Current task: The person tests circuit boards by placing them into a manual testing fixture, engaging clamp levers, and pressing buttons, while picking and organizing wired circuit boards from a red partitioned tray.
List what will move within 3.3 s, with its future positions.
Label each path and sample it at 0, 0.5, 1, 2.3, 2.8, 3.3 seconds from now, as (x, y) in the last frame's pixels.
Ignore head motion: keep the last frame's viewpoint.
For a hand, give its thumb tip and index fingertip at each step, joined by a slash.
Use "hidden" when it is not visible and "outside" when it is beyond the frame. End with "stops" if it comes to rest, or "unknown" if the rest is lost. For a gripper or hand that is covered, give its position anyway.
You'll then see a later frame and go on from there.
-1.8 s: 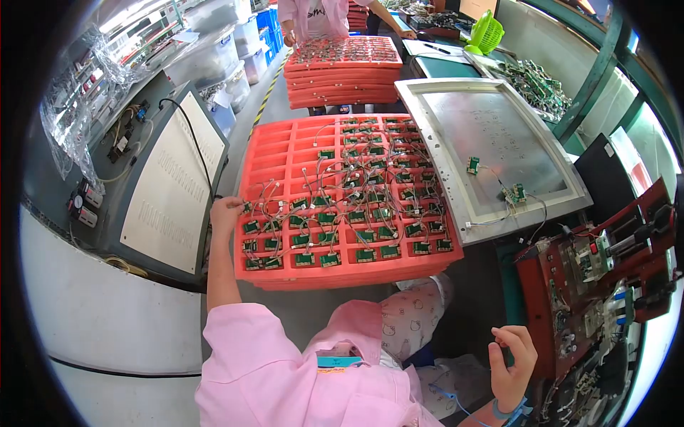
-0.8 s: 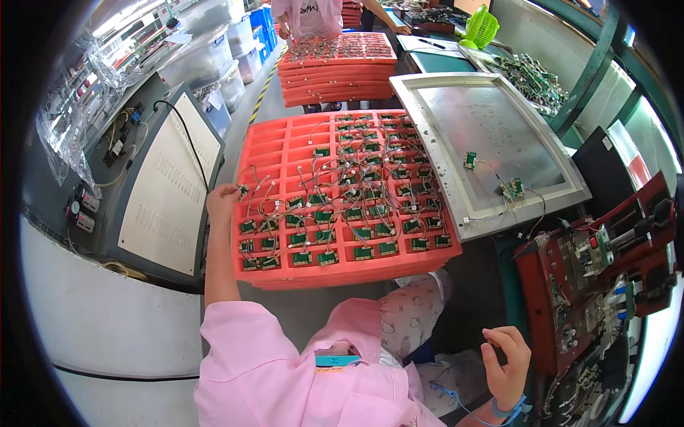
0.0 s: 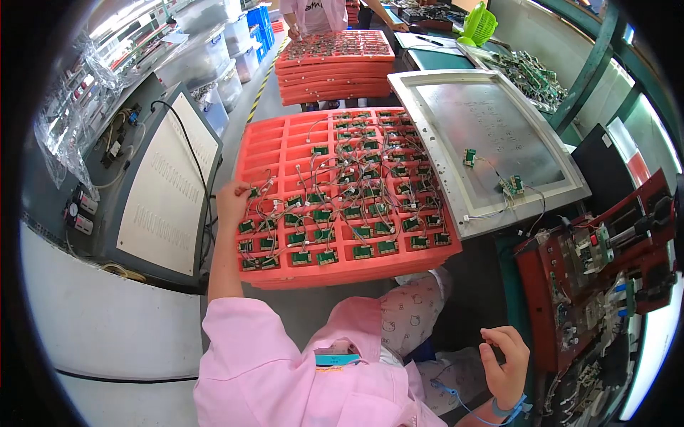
small green wired circuit board: (254, 192) (255, 203) (262, 206) hidden hidden (265, 206)
small green wired circuit board: hidden hidden hidden (592, 375) (591, 378) (457, 348)
left hand: (245, 192)/(245, 187) (248, 203)/(250, 197) (254, 203)/(257, 199) (244, 162)/(247, 160) (287, 178)/(291, 173) (444, 343)/(465, 319)

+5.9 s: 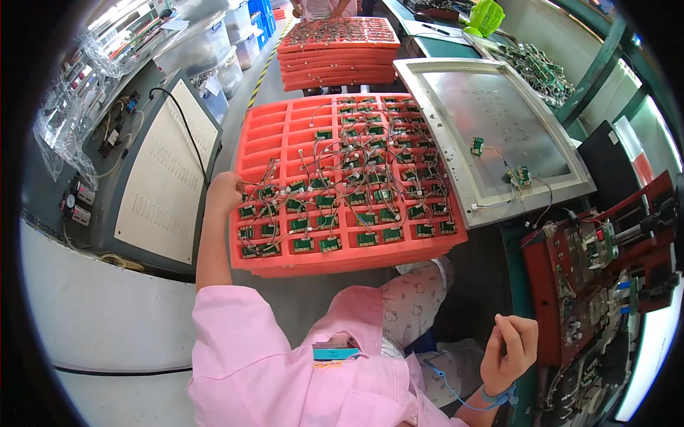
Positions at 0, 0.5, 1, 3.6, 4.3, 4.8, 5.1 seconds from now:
left hand: (234, 193)/(239, 190) (241, 195)/(244, 190) (243, 197)/(241, 194) (254, 201)/(255, 195) (241, 194)/(246, 187) (234, 199)/(233, 196) (245, 181)/(246, 178)

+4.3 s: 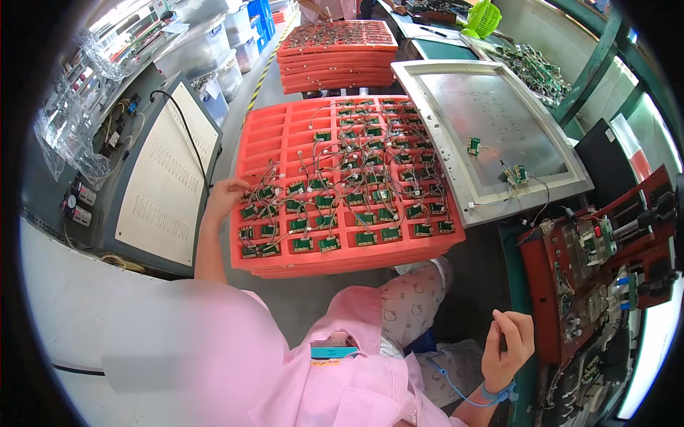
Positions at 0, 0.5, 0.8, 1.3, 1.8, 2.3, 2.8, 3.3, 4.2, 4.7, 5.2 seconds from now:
small green wired circuit board: hidden hidden hidden (595, 368) (591, 374) (598, 370) (606, 365) (436, 301) (430, 279) (315, 151) (283, 104)
small green wired circuit board: hidden hidden hidden (592, 363) (589, 366) (592, 373) (597, 383) (466, 333) (493, 317) (481, 307) (482, 308)
left hand: (241, 195)/(246, 188) (235, 200)/(234, 198) (245, 181)/(246, 179) (284, 160)/(288, 157) (327, 194)/(333, 190) (407, 252)/(417, 248) (451, 310)/(465, 304) (430, 316)/(449, 297) (418, 289)/(430, 271) (304, 161)/(309, 140) (278, 99)/(282, 91)
right hand: (492, 325)/(492, 315) (569, 338)/(572, 328) (594, 371)/(605, 363) (583, 378)/(599, 368) (585, 387)/(596, 376) (585, 370)/(594, 359) (598, 376)/(599, 369) (467, 339)/(470, 325) (471, 319)/(475, 308) (466, 313)/(468, 301) (469, 313)/(472, 302)

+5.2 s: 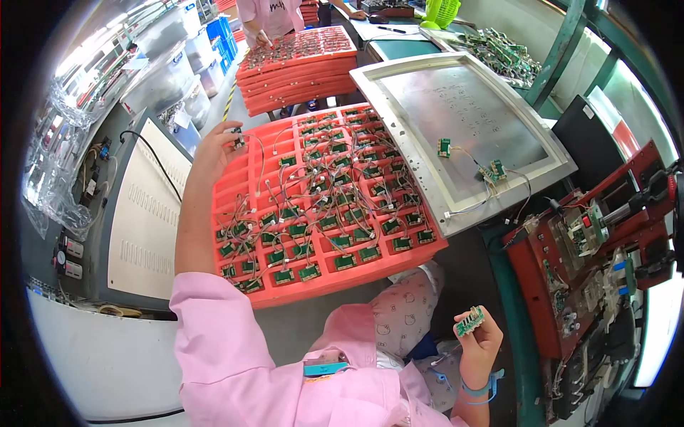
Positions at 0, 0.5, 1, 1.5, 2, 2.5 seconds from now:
small green wired circuit board: (238, 140) (263, 156) (265, 166) (266, 169) stops
small green wired circuit board: (469, 321) (465, 321) (466, 324) (463, 323) (430, 317) (308, 223)
left hand: (234, 134)/(237, 123) (251, 155)/(253, 155) (252, 165)/(250, 166) (254, 168)/(251, 165) (382, 272)/(386, 258) (306, 228)/(303, 217)
right hand: (456, 328)/(458, 318) (452, 328)/(453, 319) (454, 331)/(454, 323) (451, 331)/(451, 322) (428, 334)/(428, 315) (444, 328)/(448, 309)

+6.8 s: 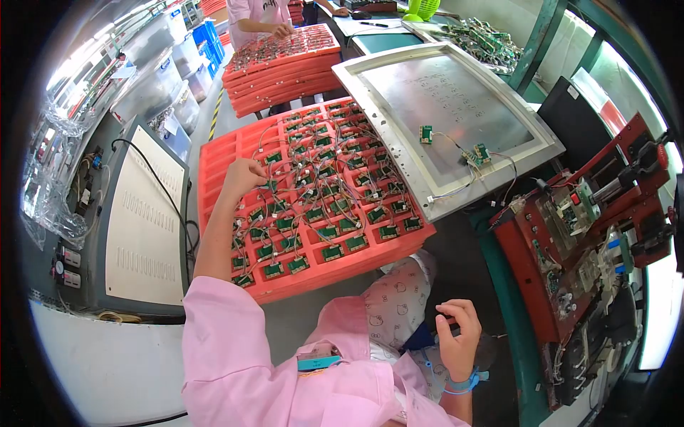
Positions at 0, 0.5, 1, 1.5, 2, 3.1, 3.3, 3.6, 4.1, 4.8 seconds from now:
small green wired circuit board: (266, 184) (267, 186) (267, 192) (263, 195) (271, 196) (275, 205) (276, 206) (276, 206) hidden hidden
left hand: (263, 183)/(264, 180) (266, 186)/(265, 183) (268, 188)/(267, 186) (261, 192)/(259, 189) (267, 196)/(266, 193) (267, 196)/(269, 190) (259, 193)/(263, 188) (241, 196)/(244, 190) (339, 193)/(347, 185) (427, 139)/(434, 125)

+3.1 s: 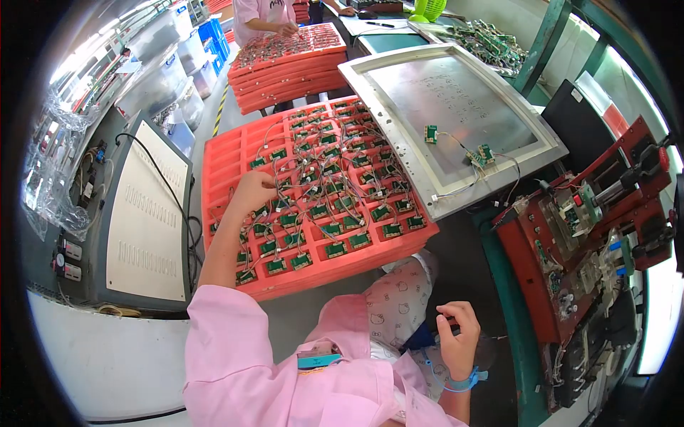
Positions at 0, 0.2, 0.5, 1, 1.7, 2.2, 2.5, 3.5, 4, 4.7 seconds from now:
small green wired circuit board: (431, 133) (431, 133) (431, 133) (431, 133) (437, 125) (571, 292) (594, 282) (592, 274) stops
left hand: (272, 192)/(273, 187) (264, 189)/(267, 184) (245, 191)/(248, 186) (345, 189)/(352, 181) (432, 139)/(439, 124) (559, 293)/(577, 292) (576, 282)/(592, 269) (583, 269)/(598, 249) (578, 271)/(598, 252) (575, 283)/(595, 263)

